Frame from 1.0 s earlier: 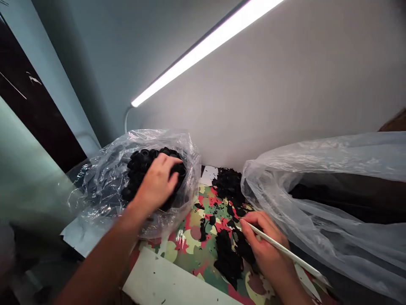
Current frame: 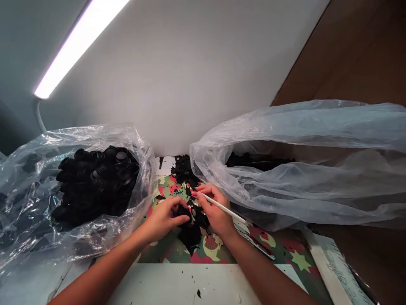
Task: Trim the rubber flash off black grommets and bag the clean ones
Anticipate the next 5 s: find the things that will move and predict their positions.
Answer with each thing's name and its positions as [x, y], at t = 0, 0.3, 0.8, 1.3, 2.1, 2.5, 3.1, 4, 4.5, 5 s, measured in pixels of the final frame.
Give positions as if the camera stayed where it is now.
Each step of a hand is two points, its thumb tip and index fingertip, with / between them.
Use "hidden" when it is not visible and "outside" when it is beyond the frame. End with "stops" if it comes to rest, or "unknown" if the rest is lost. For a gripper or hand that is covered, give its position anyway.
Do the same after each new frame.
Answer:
white flat trimming stick: [222, 208] [217, 215] [213, 229] [221, 211] [185, 238] [188, 244] [177, 259] [213, 205] [187, 233] [185, 226]
black ribbed rubber grommet: [182, 211] [176, 203] [175, 208] [178, 200] [174, 207] [175, 207] [168, 194] [183, 202] [178, 199] [180, 209]
left hand: [191, 218]/[189, 212] [185, 205]/[176, 200] [187, 211]/[177, 206] [181, 202]/[175, 192] [181, 211]/[186, 206] [184, 210]/[185, 209] [168, 186]/[171, 185] [183, 205]/[183, 196] [183, 201]/[178, 186] [179, 216]/[183, 191]
right hand: [198, 191]/[197, 196] [191, 201]/[192, 208] [188, 208]/[186, 213] [200, 193]/[194, 193] [180, 209]/[185, 217] [183, 210]/[189, 219] [175, 218]/[180, 231] [188, 199]/[193, 215] [184, 207]/[181, 212] [182, 209]/[183, 205]

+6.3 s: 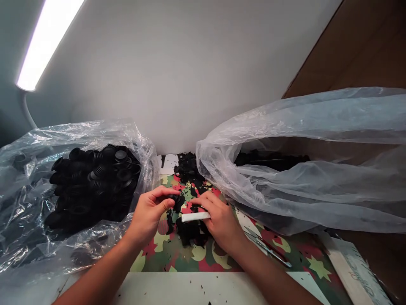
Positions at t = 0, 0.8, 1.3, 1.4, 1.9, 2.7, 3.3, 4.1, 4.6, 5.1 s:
white flat trimming stick: [195, 216] [203, 205] [216, 211] [210, 216] [221, 212] [213, 210] [201, 215] [236, 210] [212, 261] [207, 263]
black ribbed rubber grommet: [178, 202] [184, 217] [185, 204] [187, 204] [189, 205] hidden hidden hidden hidden hidden
black ribbed rubber grommet: hidden hidden hidden hidden hidden hidden [64, 176] [178, 213] [174, 215] [176, 212]
left hand: [179, 200]/[179, 195] [186, 213]/[194, 213] [189, 210]/[189, 198] [192, 211]/[189, 198] [190, 211]/[186, 198] [170, 197]/[176, 190] [76, 176]/[76, 168] [193, 224]/[187, 208] [183, 228]/[188, 210] [185, 223]/[183, 210]
right hand: [199, 204]/[190, 205] [206, 197]/[203, 205] [196, 204]/[195, 213] [193, 208]/[195, 214] [197, 205]/[196, 214] [203, 206]/[200, 209] [195, 216]/[194, 217] [215, 196]/[201, 203] [189, 228]/[185, 235] [195, 213]/[188, 223]

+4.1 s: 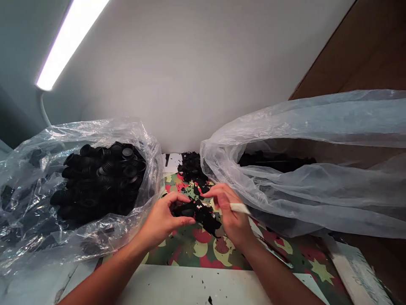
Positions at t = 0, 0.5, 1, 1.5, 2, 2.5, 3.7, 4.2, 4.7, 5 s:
white flat trimming stick: [239, 208] [214, 254] [209, 257] [236, 210] [192, 225] [198, 229] [184, 239] [204, 227] [200, 233] [194, 240]
black ribbed rubber grommet: [181, 208] [177, 211] [179, 208] [179, 199] [186, 204] [185, 206] [185, 205] [188, 205] stops
left hand: [196, 220]/[190, 205] [186, 223]/[191, 207] [188, 218]/[186, 207] [187, 204]/[186, 194] [191, 210]/[193, 200] [191, 208]/[193, 205] [184, 198]/[184, 196] [194, 213]/[194, 200] [193, 212]/[191, 204] [191, 210]/[190, 206]
right hand: [218, 194]/[204, 200] [192, 223]/[188, 229] [198, 209]/[191, 218] [211, 201]/[206, 202] [192, 206]/[193, 210] [196, 211]/[202, 222] [192, 216]/[192, 226] [194, 209]/[192, 203] [200, 203]/[194, 209] [199, 206]/[191, 208]

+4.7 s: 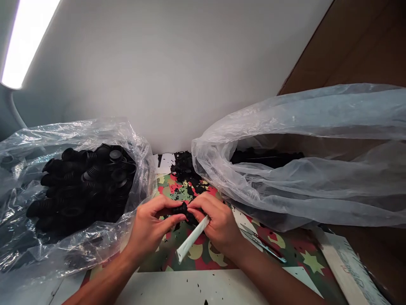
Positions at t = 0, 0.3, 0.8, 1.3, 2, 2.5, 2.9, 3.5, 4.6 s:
white flat trimming stick: [193, 238] [187, 246] [208, 195] [243, 209] [226, 241] [228, 212] [217, 210] [237, 229] [186, 237]
black ribbed rubber grommet: [181, 210] [180, 211] [178, 214] [179, 205] [179, 207] [173, 202] [168, 197] [175, 206] [175, 208]
left hand: [185, 215]/[183, 208] [183, 214]/[182, 210] [181, 216]/[181, 211] [180, 207]/[178, 199] [182, 211]/[174, 206] [187, 220]/[179, 218] [168, 200]/[167, 194] [177, 204]/[176, 198] [183, 210]/[183, 211]
right hand: [192, 206]/[186, 212] [191, 209]/[183, 212] [202, 197]/[200, 199] [219, 189]/[198, 201] [190, 214]/[189, 219] [204, 192]/[199, 196] [204, 197]/[203, 204] [201, 195]/[192, 200] [183, 213]/[189, 229]

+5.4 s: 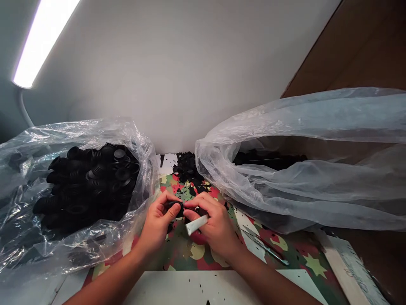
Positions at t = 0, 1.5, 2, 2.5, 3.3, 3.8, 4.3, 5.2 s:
white flat trimming stick: [197, 224] [227, 198] [200, 242] [186, 236] [187, 237] [195, 248] [213, 198] [214, 205]
black ribbed rubber grommet: [178, 208] [186, 209] [183, 211] [183, 215] [182, 215] [179, 215] [184, 215] hidden
small heap of black rubber trimmings: [201, 218] [201, 218] [201, 218] [201, 218] [201, 218] [201, 218] [201, 218] [197, 229]
left hand: [183, 201]/[179, 206] [188, 212]/[184, 205] [188, 212]/[185, 211] [186, 217]/[188, 219] [187, 217]/[186, 220] [186, 218]/[185, 220] [189, 218]/[184, 213] [185, 217]/[192, 214]
right hand: [186, 209]/[184, 211] [193, 206]/[200, 204] [195, 209]/[186, 209] [199, 204]/[194, 213] [199, 207]/[194, 216] [192, 215]/[184, 217] [204, 197]/[205, 207] [203, 204]/[204, 215]

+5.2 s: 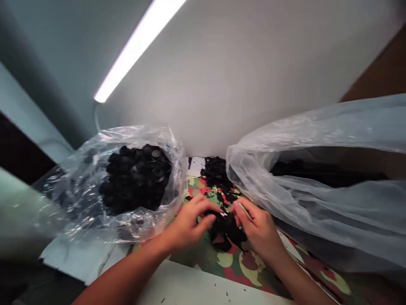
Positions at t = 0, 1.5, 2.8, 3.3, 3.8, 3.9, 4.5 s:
white flat trimming stick: [244, 210] [262, 192] hidden [255, 203] [361, 177] [355, 173] hidden
small heap of black rubber trimmings: [225, 229] [219, 176] hidden hidden hidden hidden hidden
handful of black rubber pieces: hidden hidden hidden hidden [339, 141] [317, 175] [214, 206]
frosted white plastic bag: [320, 182] [320, 182] [320, 182] [320, 182] [388, 164] [390, 164] outside
left hand: [215, 215]/[221, 214] [224, 192]/[226, 195] [286, 158]/[283, 151] unknown
right hand: [233, 206]/[233, 218] [254, 183]/[242, 193] [228, 202]/[218, 196] [259, 185]/[258, 169] [345, 165]/[364, 158] [341, 163]/[349, 151] [247, 188]/[244, 196]

